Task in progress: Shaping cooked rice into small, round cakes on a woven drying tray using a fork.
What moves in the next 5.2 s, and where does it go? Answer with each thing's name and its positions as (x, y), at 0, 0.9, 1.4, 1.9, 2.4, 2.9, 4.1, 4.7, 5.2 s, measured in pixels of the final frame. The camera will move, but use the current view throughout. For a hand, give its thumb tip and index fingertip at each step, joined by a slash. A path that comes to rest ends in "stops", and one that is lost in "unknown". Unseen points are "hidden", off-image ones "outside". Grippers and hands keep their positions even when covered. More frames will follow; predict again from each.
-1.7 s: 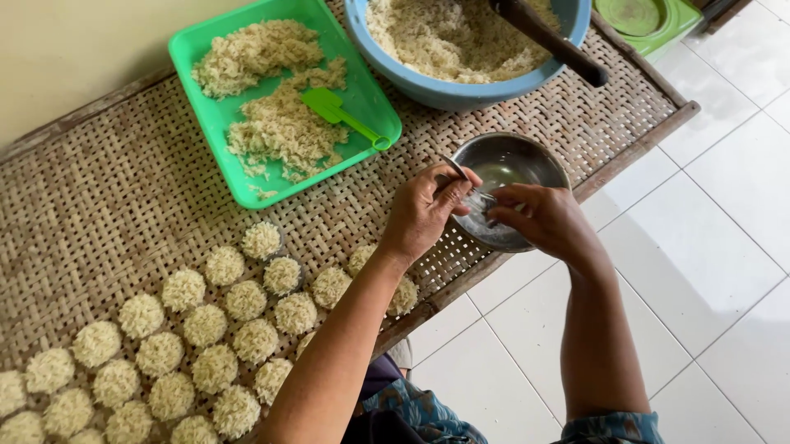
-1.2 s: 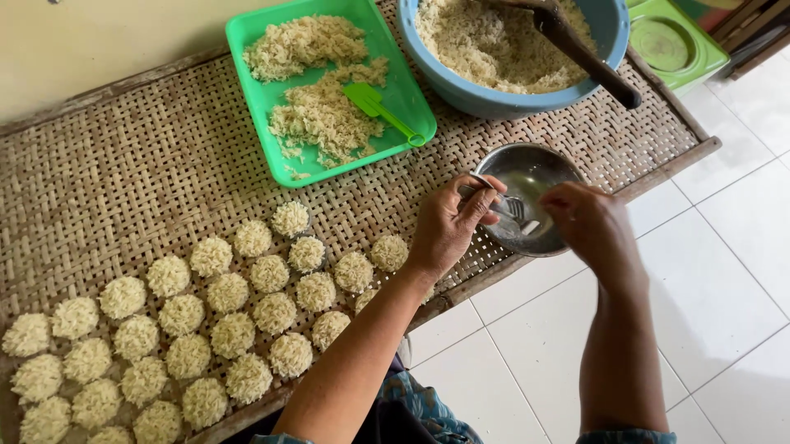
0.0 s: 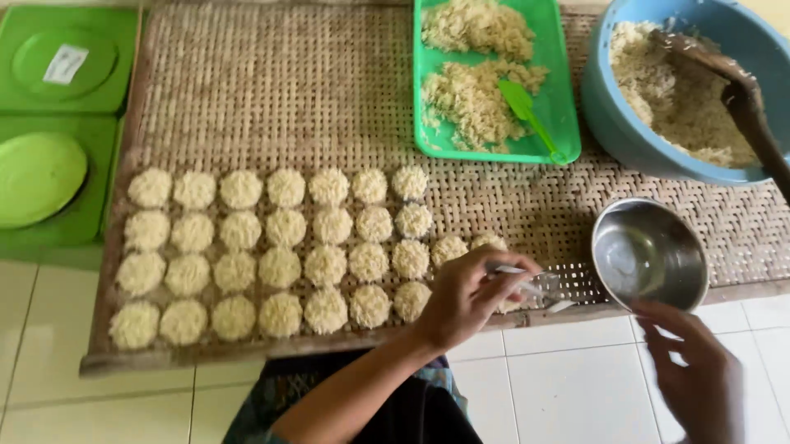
green plastic tray of rice: (491, 74) (485, 80) (443, 75) (431, 91) (416, 88) (416, 89) (400, 78) stops
shiny metal fork: (528, 289) (463, 253) (471, 255) (483, 252) (391, 141) (378, 129) (317, 155) (321, 154) (328, 151)
metal fork: (525, 273) (458, 233) (467, 237) (420, 186) (374, 134) (365, 120) (305, 145) (310, 146) (317, 143)
left hand: (521, 278)/(524, 273) (457, 252)/(459, 242) (467, 252)/(471, 244) (479, 248)/(481, 244) (364, 141)/(371, 132) (358, 128)/(364, 118) (299, 157)/(307, 144) (304, 155)/(312, 144) (310, 152)/(317, 140)
right hand: (646, 334)/(642, 312) (408, 145)/(424, 126) (460, 165)/(450, 141) (536, 158)/(507, 148) (520, 141)/(500, 137) (518, 141)/(504, 138) (398, 193)/(413, 168) (394, 196)/(412, 167) (398, 190)/(413, 160)

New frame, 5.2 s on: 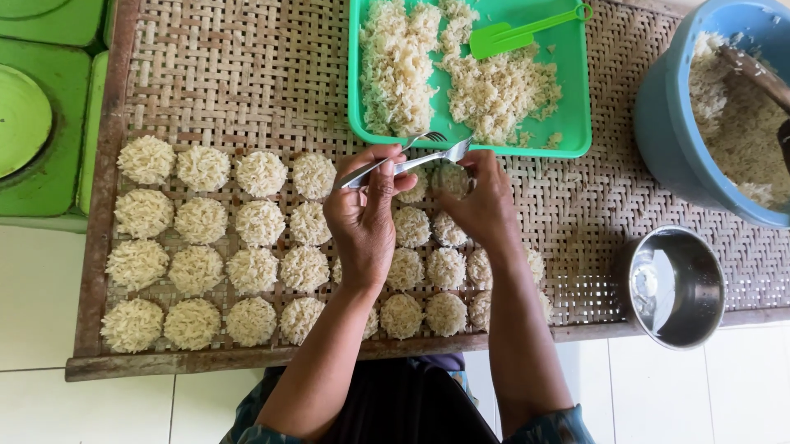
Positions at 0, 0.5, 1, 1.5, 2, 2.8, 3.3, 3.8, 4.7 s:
shiny metal fork: (410, 164) (410, 166) (416, 168) (415, 169) (410, 172) (409, 173) (407, 174) (410, 173) (400, 110)
metal fork: (397, 152) (391, 155) (399, 156) (396, 157) (387, 163) (384, 163) (383, 165) (387, 162) (383, 100)
small metal ring mold: (452, 180) (492, 184) (489, 179) stops
small metal ring mold: (451, 229) (451, 229) (451, 229) (451, 229) (451, 225) (449, 225) (511, 222) (493, 220) (478, 220)
left hand: (388, 164)/(396, 147) (384, 167)/(390, 151) (389, 167)/(397, 153) (387, 167)/(396, 153) (380, 173)/(389, 155) (376, 173)/(386, 157) (376, 174)/(386, 159) (376, 173)/(383, 156) (369, 106)/(374, 94)
right hand: (441, 194)/(463, 162) (483, 199)/(502, 170) (499, 188)/(486, 182) (476, 217)/(474, 190) (440, 236)/(455, 197) (440, 236)/(458, 201) (500, 239)/(522, 198) (498, 226)/(510, 193) (535, 87)/(540, 55)

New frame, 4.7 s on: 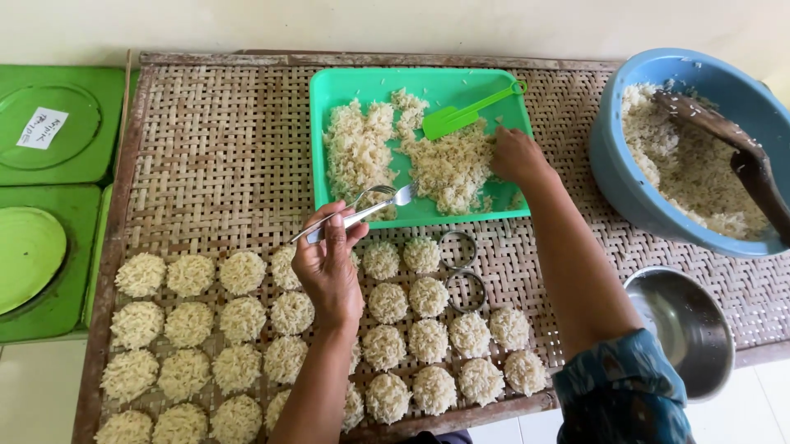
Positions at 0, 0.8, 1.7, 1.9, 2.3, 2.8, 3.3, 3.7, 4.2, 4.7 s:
shiny metal fork: (363, 213) (375, 224) (388, 246) (386, 253) (388, 264) (388, 269) (390, 268) (384, 265) (380, 262) (378, 241)
metal fork: (347, 207) (355, 219) (365, 239) (363, 247) (368, 255) (367, 260) (370, 259) (362, 258) (362, 254) (361, 233)
clump of cooked rice: hidden (485, 167) (508, 177) (510, 190) (489, 285) (473, 293) (471, 294) stops
left hand: (335, 214)/(340, 203) (344, 229)/(348, 218) (355, 250)/(360, 236) (353, 258)/(357, 242) (356, 266)/(363, 251) (355, 271)/(362, 255) (358, 273)/(363, 255) (353, 272)/(357, 253) (354, 267)/(358, 251) (357, 249)/(357, 229)
right hand: (502, 160)/(502, 133) (474, 173)/(479, 158) (512, 180)/(517, 167) (519, 197)/(521, 182) (491, 296)/(482, 281) (481, 301)/(465, 275) (492, 286)/(476, 272) (502, 284)/(482, 260) (479, 273)/(474, 280) (462, 162)/(472, 145)

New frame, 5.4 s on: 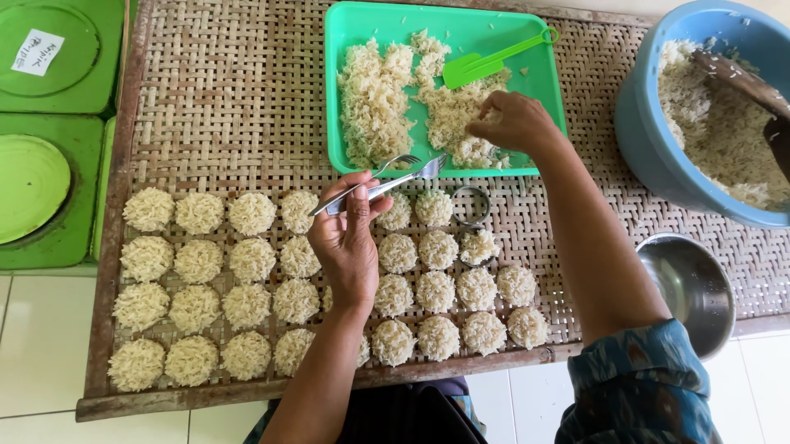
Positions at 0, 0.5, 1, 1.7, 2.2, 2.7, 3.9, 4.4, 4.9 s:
shiny metal fork: (389, 185) (397, 190) (399, 189) (394, 191) (393, 191) (392, 192) (426, 246) (412, 243) (398, 241)
metal fork: (369, 178) (378, 182) (383, 180) (375, 183) (375, 183) (373, 184) (405, 242) (442, 267) (474, 288)
clump of cooked rice: hidden (498, 131) (526, 143) (467, 202) stops
left hand: (362, 187)/(369, 174) (370, 192)/(377, 178) (375, 192)/(379, 176) (368, 192)/(374, 178) (367, 193)/(374, 179) (366, 194)/(372, 180) (408, 243)/(413, 229) (482, 282)/(499, 261) (382, 241)/(381, 206)
right hand: (469, 131)/(480, 118) (494, 142)/(490, 129) (528, 159)/(523, 141) (482, 205)/(472, 199) (524, 177)/(502, 176) (503, 160)/(492, 162) (502, 245)/(498, 229) (500, 288)/(496, 287) (505, 299)/(499, 292)

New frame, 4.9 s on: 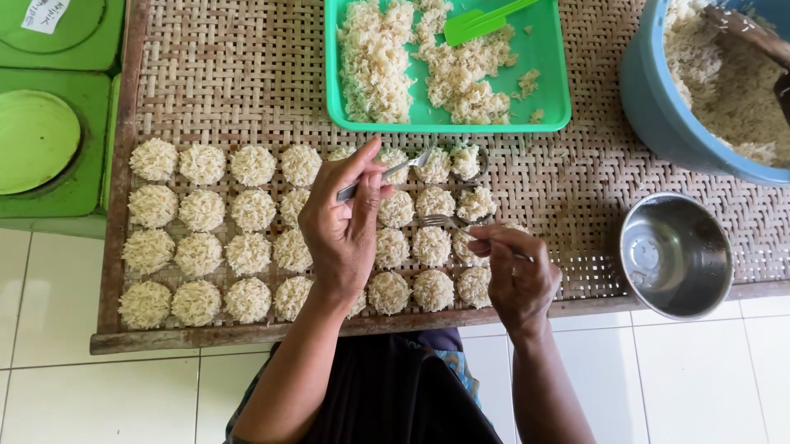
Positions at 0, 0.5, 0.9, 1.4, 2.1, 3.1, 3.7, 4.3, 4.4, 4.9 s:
shiny metal fork: (390, 173) (389, 177) (391, 181) (406, 187) (466, 202) (456, 203) (455, 206) (449, 206) (448, 206) (443, 203)
metal fork: (469, 232) (476, 228) (467, 231) (484, 232) (542, 229) (538, 230) (568, 270) (547, 270) (536, 265) (530, 227)
left hand: (375, 173)/(374, 137) (375, 178)/(375, 145) (380, 182)/(380, 148) (392, 182)/(397, 152) (450, 196)/(461, 190) (436, 201)/(450, 196) (437, 207)/(448, 199) (431, 207)/(440, 200) (432, 206)/(440, 197) (425, 201)/(436, 198)
right hand: (499, 241)/(494, 236) (501, 238)/(495, 233) (486, 241)/(481, 235) (510, 242)/(503, 234) (567, 239)/(558, 232) (562, 245)/(552, 237) (600, 279)/(598, 274) (571, 288)/(574, 283) (555, 284)/(553, 279) (553, 244)/(541, 237)

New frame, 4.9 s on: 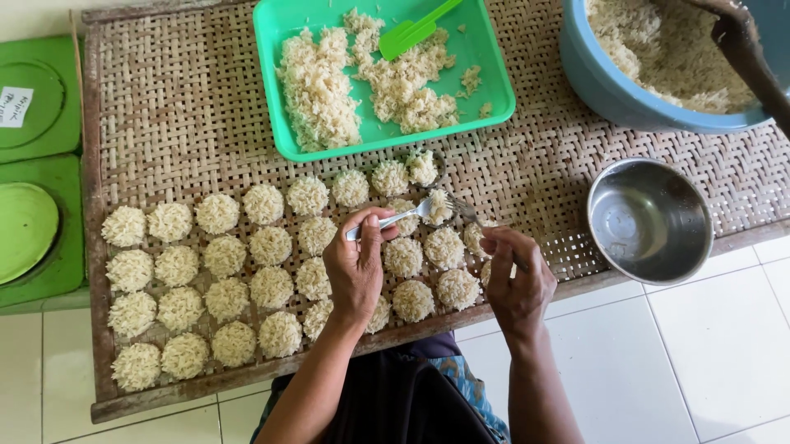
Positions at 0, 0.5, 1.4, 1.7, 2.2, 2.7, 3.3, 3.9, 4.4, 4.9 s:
shiny metal fork: (393, 220) (398, 217) (392, 211) (386, 214) (392, 222) (393, 221) (404, 222) (370, 223) (382, 225) (380, 224)
left hand: (374, 221)/(386, 216) (379, 218)/(391, 213) (374, 211)/(384, 205) (363, 212)/(378, 208) (370, 221)/(386, 215) (372, 219)/(386, 214) (388, 218)/(403, 215) (346, 222)/(362, 215) (365, 223)/(379, 217) (358, 221)/(374, 214)
right hand: (506, 238)/(494, 233) (499, 230)/(487, 225) (516, 230)/(502, 227) (522, 231)/(505, 227) (522, 233)/(508, 228) (520, 233)/(506, 231) (509, 241)/(497, 238) (510, 231)/(498, 232) (506, 229)/(490, 227) (519, 222)/(503, 218)

